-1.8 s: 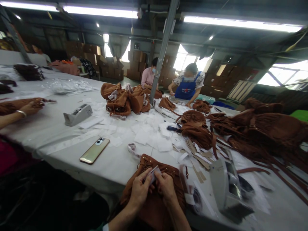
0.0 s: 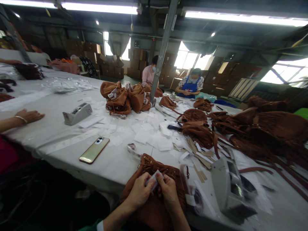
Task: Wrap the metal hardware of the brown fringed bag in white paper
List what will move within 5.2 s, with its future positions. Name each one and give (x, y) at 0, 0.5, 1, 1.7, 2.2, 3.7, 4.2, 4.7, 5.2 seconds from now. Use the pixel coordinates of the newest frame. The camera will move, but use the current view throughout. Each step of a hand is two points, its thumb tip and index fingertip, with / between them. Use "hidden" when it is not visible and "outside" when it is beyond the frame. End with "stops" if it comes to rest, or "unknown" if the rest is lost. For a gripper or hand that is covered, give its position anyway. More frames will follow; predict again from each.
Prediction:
brown fringed bag: (153, 193) (152, 192) (155, 194) (156, 195) (155, 195) hidden hidden (162, 186) (157, 192)
piece of clear tape: hidden hidden hidden (251, 215) outside hidden hidden hidden hidden
left hand: (155, 178)/(153, 183) (154, 178)/(153, 184) (157, 184)/(154, 190) stops
right hand: (157, 172)/(157, 181) (165, 171)/(160, 178) (264, 206)/(256, 211) (261, 218)/(255, 219) outside unknown

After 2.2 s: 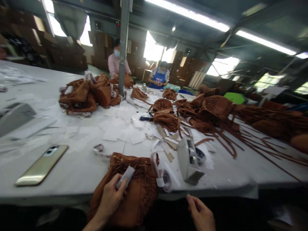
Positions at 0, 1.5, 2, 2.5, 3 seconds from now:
brown fringed bag: (127, 190) hidden hidden (133, 178) (128, 187)
white wrapping paper: (126, 177) hidden hidden (127, 171) (129, 176)

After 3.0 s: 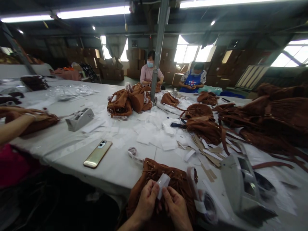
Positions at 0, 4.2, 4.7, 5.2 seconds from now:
brown fringed bag: (162, 196) hidden (85, 101) (85, 101)
left hand: (159, 183)/(160, 188) (129, 128)/(130, 130) (143, 146)/(145, 142) (143, 149)/(144, 145)

